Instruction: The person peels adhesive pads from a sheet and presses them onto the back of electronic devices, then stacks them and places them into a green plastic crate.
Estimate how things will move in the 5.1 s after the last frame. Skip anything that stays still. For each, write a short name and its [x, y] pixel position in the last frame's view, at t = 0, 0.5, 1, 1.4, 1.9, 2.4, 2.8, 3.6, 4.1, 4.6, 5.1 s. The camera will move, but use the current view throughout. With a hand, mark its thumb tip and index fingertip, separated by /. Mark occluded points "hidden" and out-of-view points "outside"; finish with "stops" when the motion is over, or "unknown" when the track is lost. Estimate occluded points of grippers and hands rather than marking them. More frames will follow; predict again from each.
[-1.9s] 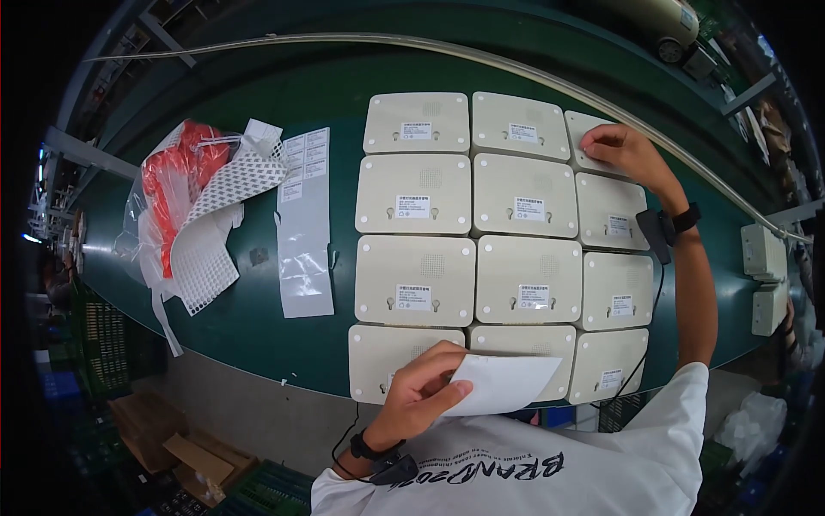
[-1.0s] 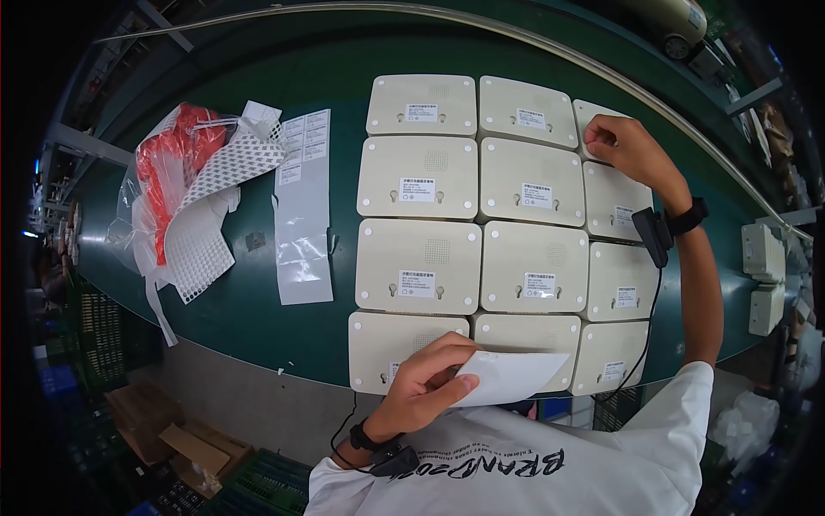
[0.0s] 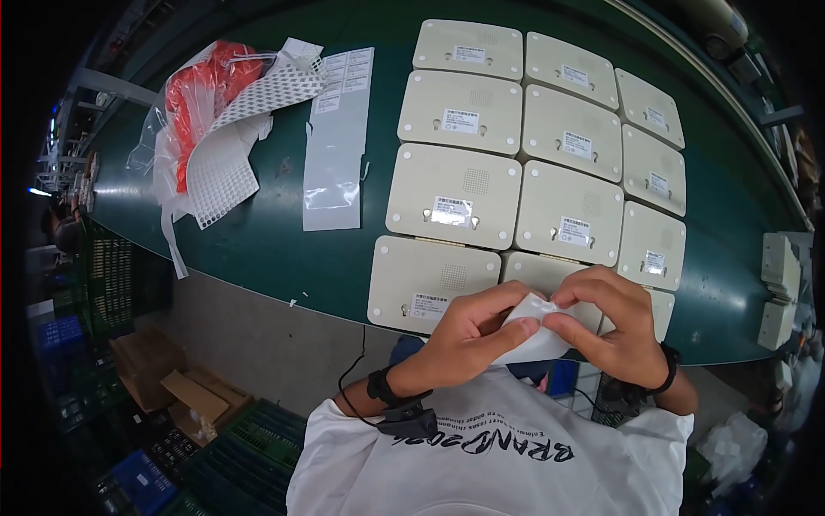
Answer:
white adhesive pad sheet: [535, 333] [533, 320] [528, 323] [531, 323] [532, 325] [528, 317] [534, 327] [547, 348] [540, 322] stops
left hand: [529, 326]/[544, 307] [517, 306]/[534, 291] [507, 311]/[521, 294] [510, 315]/[524, 301] [508, 319]/[526, 303] [502, 294]/[523, 287] [526, 308]/[550, 301] [541, 335]/[563, 331] [521, 306]/[542, 296] [516, 308]/[535, 299] [520, 308]/[546, 298]
right hand: [555, 322]/[561, 303] [585, 297]/[585, 283] [634, 83]/[628, 79] [624, 79]/[617, 77] [627, 78]/[623, 75] [593, 256]/[581, 244] [575, 306]/[566, 290] [588, 337]/[579, 331] [695, 140]/[690, 135] [679, 140]/[674, 137] [681, 137]/[678, 132]

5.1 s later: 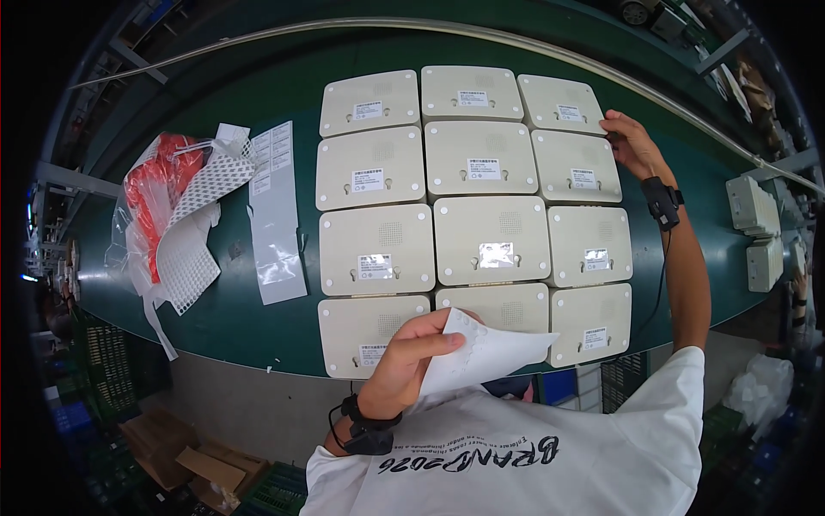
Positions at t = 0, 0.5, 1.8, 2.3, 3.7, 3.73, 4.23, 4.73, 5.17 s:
white adhesive pad sheet: [481, 353] [466, 360] [474, 358] [473, 358] [462, 368] [461, 368] [461, 366] [456, 380] [452, 392]
left hand: [454, 340]/[482, 324] [466, 342]/[486, 325] [461, 350]/[471, 341] [454, 353]/[467, 345] [467, 363]/[477, 358] stops
right hand: [606, 120]/[602, 116] [516, 339]/[505, 329] [617, 128]/[611, 122] [590, 83]/[586, 76] [597, 86]/[594, 82] [596, 86]/[594, 83] [599, 90]/[598, 89] [597, 90]/[597, 83] [591, 88]/[589, 92]

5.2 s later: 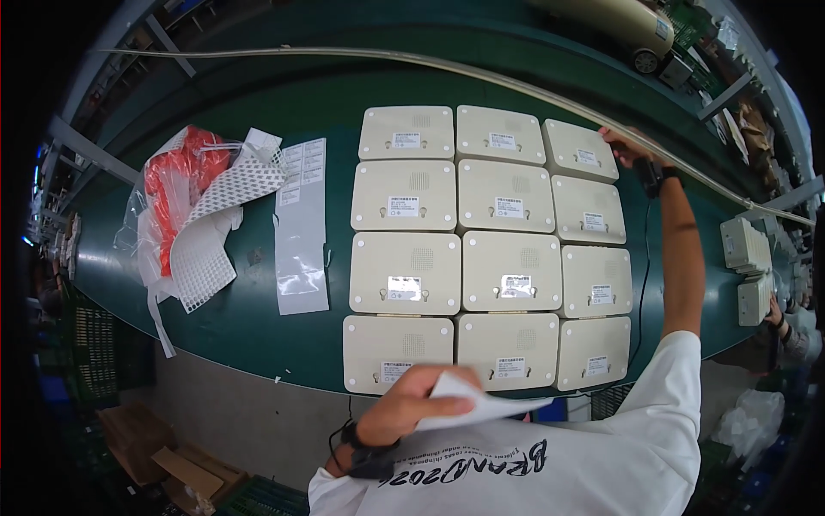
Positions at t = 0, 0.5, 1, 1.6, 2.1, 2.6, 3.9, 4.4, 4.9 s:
white adhesive pad sheet: [480, 405] [199, 271] [242, 223] [256, 246] [259, 253] stops
cream electronic device: [594, 352] [594, 352] [594, 352] [594, 352] [594, 352] [594, 357] [731, 330] stops
cream electronic device: [596, 281] [596, 281] [596, 281] [596, 281] [596, 281] [596, 281] [660, 339] [720, 325] [725, 336]
cream electronic device: [589, 210] [589, 210] [589, 210] [589, 210] [589, 210] [589, 210] [589, 210] [599, 243] [663, 302]
cream electronic device: [580, 150] [580, 150] [580, 150] [580, 150] [580, 150] [580, 150] [580, 150] [580, 150] [599, 173]
left hand: [462, 408]/[473, 404] [106, 238]/[110, 214] [186, 176]/[181, 161] [262, 260]/[254, 240] [428, 396]/[423, 366] [561, 380]/[584, 355] [594, 320]/[643, 297] [564, 263]/[579, 199] [587, 197]/[598, 131]
right hand: [605, 136]/[603, 139] [598, 131]/[593, 134] [588, 132]/[580, 133] [587, 129]/[584, 130] [606, 187]/[616, 177] [608, 363]/[624, 332] [644, 334]/[666, 296] [667, 296]/[694, 278] [642, 311]/[667, 287]

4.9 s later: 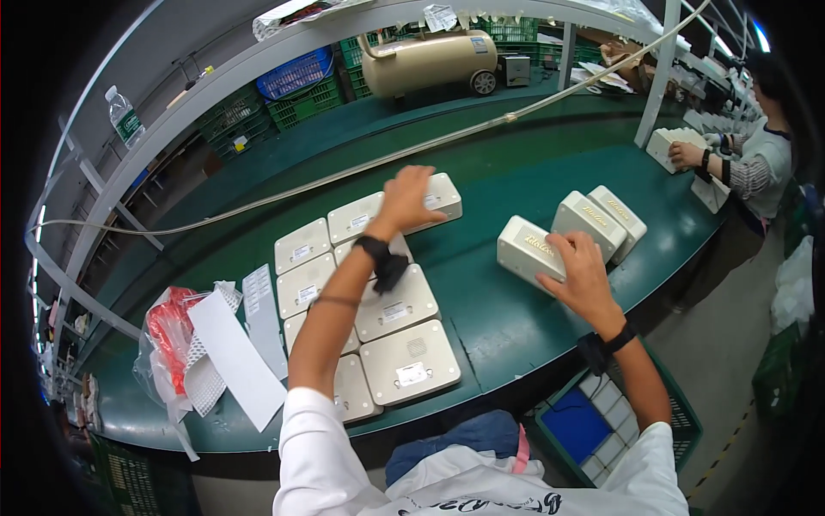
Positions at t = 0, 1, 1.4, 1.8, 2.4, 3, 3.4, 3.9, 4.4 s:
cream electronic device: [535, 254] [569, 233] stops
cream electronic device: [429, 203] [529, 234] stops
cream electronic device: [409, 361] [408, 362] [457, 378] [513, 266] [508, 238] stops
cream electronic device: [396, 303] [396, 303] [396, 303] [399, 304] [435, 336] [493, 246] [510, 223] stops
cream electronic device: [367, 253] [367, 253] [367, 253] [367, 253] [367, 253] [412, 279] [457, 296] [479, 237] [485, 230]
cream electronic device: [355, 218] [355, 218] [355, 218] [355, 218] [355, 218] [355, 218] [355, 218] [370, 233] [435, 262]
left hand: [446, 225]/[430, 173] [402, 393]/[400, 336] [448, 406]/[469, 358] [395, 320]/[379, 271] [426, 373]/[442, 335] [407, 303]/[386, 258] [440, 325]/[446, 267] [378, 257]/[361, 208] [313, 248]/[292, 218]
right hand: [543, 278]/[551, 242] [454, 342]/[457, 304] [482, 374]/[491, 331] [515, 292]/[531, 256] [455, 367]/[454, 309] [504, 263]/[509, 226] [482, 284]/[487, 241] [473, 244]/[483, 212] [440, 267]/[440, 235]

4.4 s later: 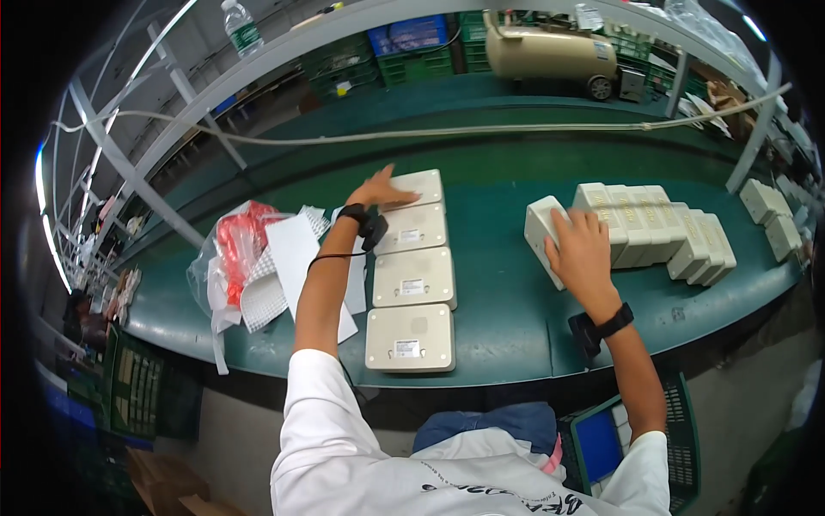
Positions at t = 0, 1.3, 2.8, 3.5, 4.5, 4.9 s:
cream electronic device: [721, 248] [721, 248] [721, 248] [724, 231] [772, 228] [776, 246]
cream electronic device: [705, 246] [705, 246] [705, 246] [709, 229] [765, 227] [770, 245]
cream electronic device: [687, 241] [687, 241] [687, 241] [698, 227] [760, 226] [765, 243]
cream electronic device: [665, 223] [665, 223] [665, 223] [688, 227] [756, 225] [762, 242]
cream electronic device: [646, 224] [646, 224] [646, 224] [666, 227] [746, 225] [752, 240]
cream electronic device: [625, 226] [625, 226] [625, 226] [630, 224] [726, 225] [732, 237]
cream electronic device: [599, 222] [599, 222] [599, 222] [603, 222] [717, 228] [722, 239]
cream electronic device: [550, 240] [585, 231] [585, 231] [574, 229] [705, 231] [710, 240]
cream electronic device: [411, 190] [557, 236] [557, 236] [546, 233] [693, 231] [700, 239]
cream electronic device: [412, 228] [483, 239] [522, 235] [509, 230] [670, 226] [681, 234]
cream electronic device: [414, 277] [417, 290] [483, 230] [481, 222] [662, 227] [673, 234]
cream electronic device: [410, 338] [410, 338] [418, 268] [463, 230] [661, 228] [671, 236]
left hand: [422, 197]/[406, 164] [404, 295]/[411, 243] [409, 306]/[402, 247] [479, 277]/[465, 229] [654, 273]/[639, 217] [659, 284]/[659, 252]
right hand: [550, 248]/[557, 218] [490, 270]/[481, 237] [667, 276]/[676, 262] [714, 227]/[727, 229] [711, 283]/[709, 281] [719, 283]/[716, 284]

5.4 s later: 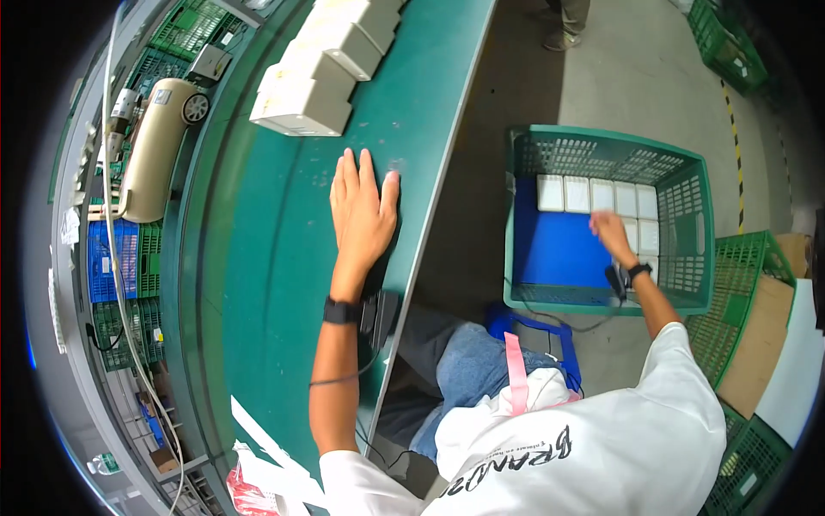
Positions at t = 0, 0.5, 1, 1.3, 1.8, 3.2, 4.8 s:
green plastic crate: [603, 219] [609, 229] [616, 192] [614, 182] [600, 203] stops
cream electronic device: hidden [654, 267] [654, 267] [654, 267] [591, 270] [242, 400] [221, 442]
cream electronic device: hidden hidden hidden hidden hidden [583, 249] [232, 338]
left hand: [404, 180]/[363, 150] [458, 215]/[424, 158] [517, 301]/[508, 257] [505, 315]/[497, 291] [523, 289]/[519, 272] [274, 404]/[244, 406] [240, 365]/[222, 354]
right hand: [591, 216]/[588, 226] [562, 290]/[571, 299] [533, 180]/[543, 181] [580, 248]/[594, 243] [558, 295]/[560, 290] [575, 262]/[568, 252] [246, 345]/[230, 348]

